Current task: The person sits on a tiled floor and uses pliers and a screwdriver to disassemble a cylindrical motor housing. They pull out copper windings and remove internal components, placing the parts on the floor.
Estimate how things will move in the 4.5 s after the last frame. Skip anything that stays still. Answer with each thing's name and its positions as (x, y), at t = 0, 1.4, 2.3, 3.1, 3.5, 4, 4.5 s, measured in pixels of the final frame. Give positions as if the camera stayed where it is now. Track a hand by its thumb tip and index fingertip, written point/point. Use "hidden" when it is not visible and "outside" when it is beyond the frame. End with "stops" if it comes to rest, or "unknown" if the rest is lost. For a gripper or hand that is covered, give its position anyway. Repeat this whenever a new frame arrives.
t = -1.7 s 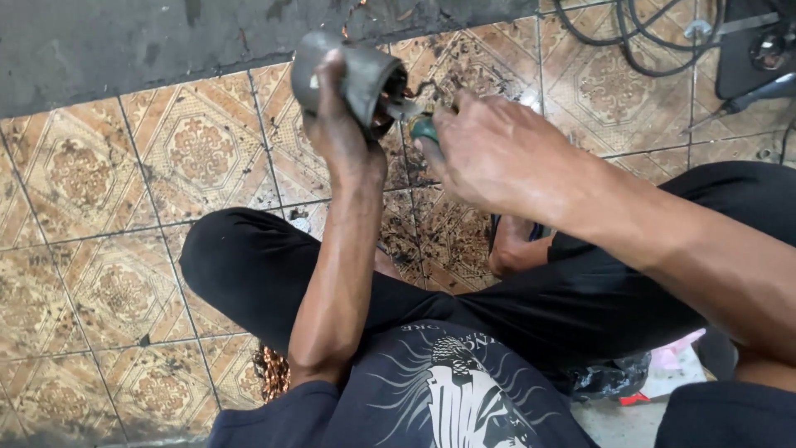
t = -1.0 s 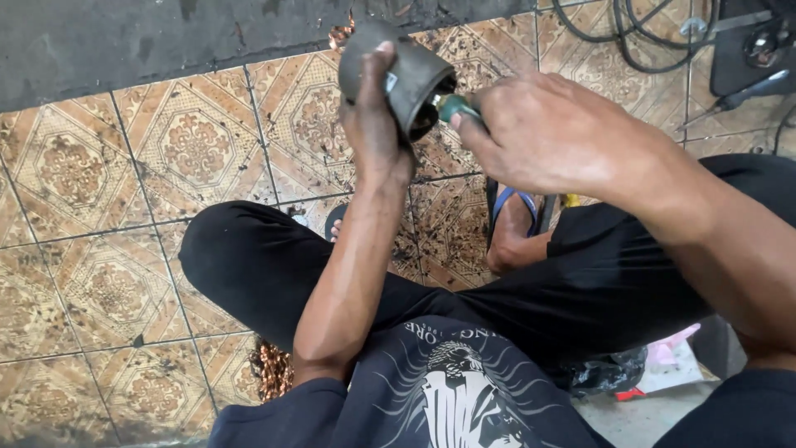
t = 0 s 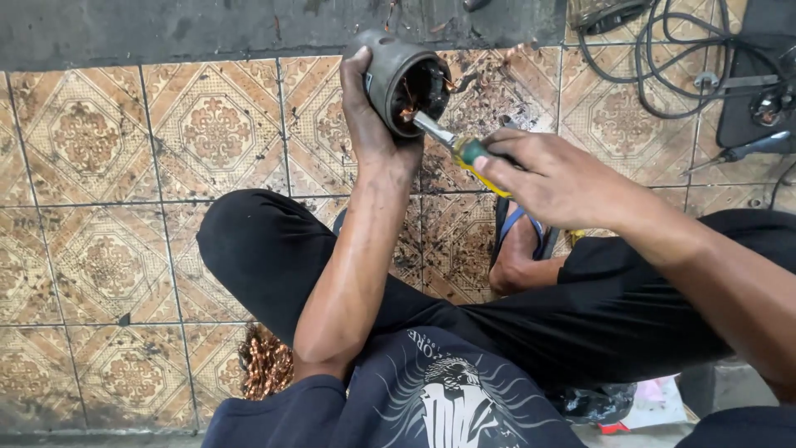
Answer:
dark cylindrical motor housing: (403, 82) (410, 82) (443, 93) (429, 87) (430, 75) (438, 82) (430, 90)
long twisted copper winding strip: hidden hidden hidden (394, 32) (378, 26) (396, 30) (401, 31)
left hand: (365, 53)/(386, 46) (381, 58)/(402, 50) (429, 60)/(435, 62) (410, 71)/(419, 54) (399, 67)/(434, 39) (432, 65)/(431, 59) (424, 70)/(422, 65)
right hand: (475, 161)/(488, 188) (476, 174)/(471, 192) (456, 171)/(470, 166) (477, 149)/(473, 183) (485, 138)/(476, 162) (466, 140)/(470, 172) (455, 159)/(464, 146)

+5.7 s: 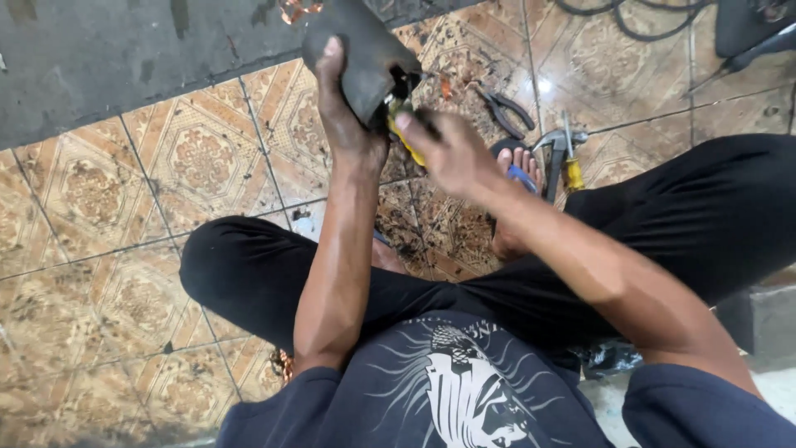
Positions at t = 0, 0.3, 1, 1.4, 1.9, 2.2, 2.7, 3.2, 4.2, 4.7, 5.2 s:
dark cylindrical motor housing: (366, 60) (384, 71) (328, 83) (372, 93) (395, 116) (409, 141) (398, 141) (385, 136) (377, 175) (392, 167) (392, 171)
green and yellow pliers: (404, 122) (425, 130) (535, 126) (462, 67) (474, 121) (494, 144) (500, 141) (544, 135) (539, 127) (515, 151) (485, 187)
long twisted copper winding strip: (296, 11) (325, 2) outside outside (357, 27) (361, 43) (344, 19) (378, 17) outside stops
left hand: (337, 51)/(350, 32) (378, 38)/(351, 47) (395, 106)/(322, 41) (431, 129)/(355, 44) (436, 162)/(393, 89) (441, 187)/(423, 118) (426, 195)/(419, 124) (409, 181)/(402, 129) (412, 183)/(371, 156) (416, 166)/(371, 150) (420, 173)/(368, 172)
right hand: (399, 120)/(391, 142) (389, 130)/(397, 146) (534, 160)/(531, 115) (467, 109)/(493, 85) (475, 135)/(474, 139) (498, 152)/(497, 160) (508, 146)/(512, 173) (556, 136)/(551, 145) (554, 130)/(558, 153) (528, 144)/(542, 185) (488, 194)/(526, 227)

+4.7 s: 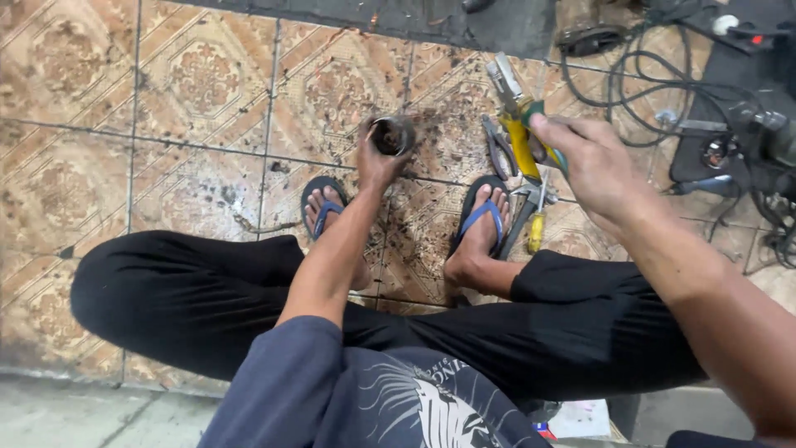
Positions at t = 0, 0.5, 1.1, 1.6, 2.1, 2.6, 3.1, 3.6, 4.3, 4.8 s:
green and yellow pliers: (522, 118) (486, 142) (462, 191) (425, 147) (438, 158) (445, 171) (445, 165) stops
left hand: (410, 149)/(375, 118) (412, 154)/(364, 135) (433, 204)/(431, 204) (418, 136)/(419, 134) (424, 158)/(418, 143) (441, 169)/(431, 159) (442, 175)/(432, 158) stops
right hand: (536, 116)/(534, 157) (486, 151)/(507, 192) (468, 201)/(479, 191) (432, 186)/(457, 172) (437, 179)/(444, 149) (476, 169)/(465, 179) (481, 161)/(469, 170) (482, 160)/(462, 161) (486, 157)/(470, 159) (487, 160)/(467, 146)

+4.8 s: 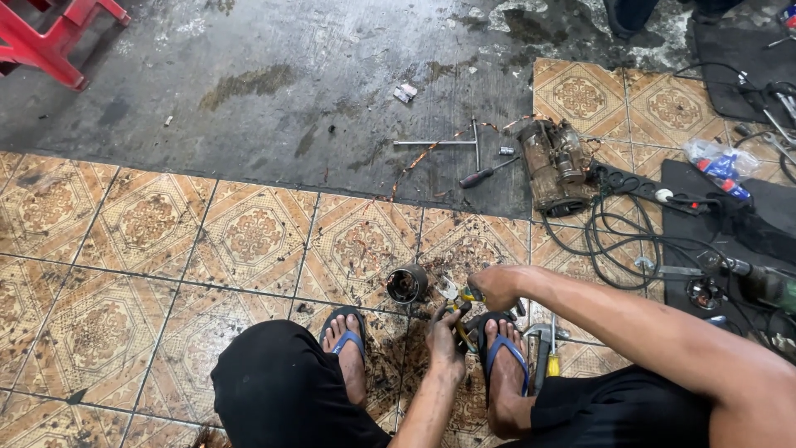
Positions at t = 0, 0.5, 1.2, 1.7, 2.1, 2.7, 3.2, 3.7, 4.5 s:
right hand: (497, 301)/(477, 290) (498, 301)/(469, 276) (496, 300)/(467, 271) (498, 301)/(467, 270) (495, 301)/(469, 270) (496, 303)/(466, 271) (497, 302)/(469, 265) (499, 300)/(490, 301) (499, 306)/(498, 306)

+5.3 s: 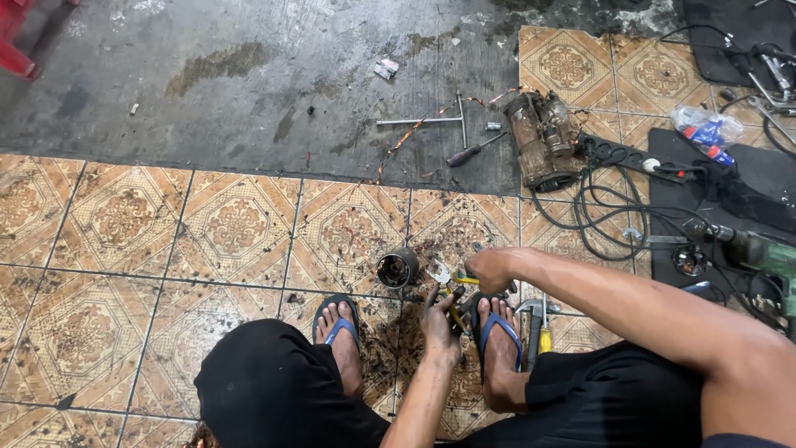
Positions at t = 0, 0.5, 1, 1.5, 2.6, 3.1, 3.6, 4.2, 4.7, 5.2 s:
green and yellow pliers: (449, 284) (449, 285) (450, 287) (444, 301) (427, 302) (434, 292) stops
left hand: (450, 298)/(438, 286) (449, 299)/(439, 287) (449, 300)/(439, 287) (446, 302)/(426, 287) (442, 300)/(423, 295) (446, 289)/(441, 282) (464, 296)/(457, 292) (435, 283)/(453, 283) (445, 295)/(443, 271) (442, 306)/(416, 280)
right hand: (491, 287)/(487, 286) (489, 288)/(487, 286) (489, 289)/(485, 285) (466, 259)/(456, 270) (461, 261)/(453, 272) (453, 251)/(432, 249) (447, 263)/(447, 276) (460, 252)/(433, 230) (461, 249)/(444, 247) (452, 258)/(445, 252)

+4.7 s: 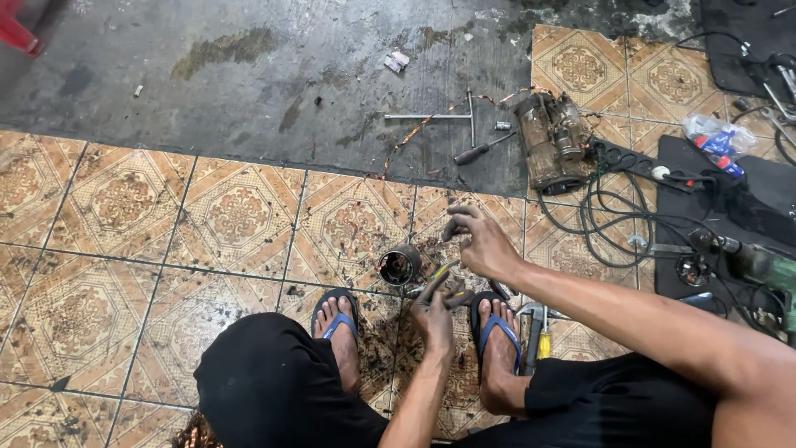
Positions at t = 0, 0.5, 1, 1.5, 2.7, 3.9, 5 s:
green and yellow pliers: (435, 285) (438, 286) (439, 284) (441, 282) hidden (468, 324) hidden
left hand: (446, 292)/(445, 268) (443, 303)/(417, 276) (444, 314)/(424, 274) (447, 302)/(434, 282) (417, 255)/(427, 253) (476, 234)/(464, 244) (479, 258)/(483, 271)
right hand: (465, 246)/(449, 244) (456, 255)/(449, 249) (456, 263)/(448, 253) (461, 265)/(448, 275) (430, 282)/(417, 282) (451, 201)/(454, 259) (466, 191)/(425, 183)

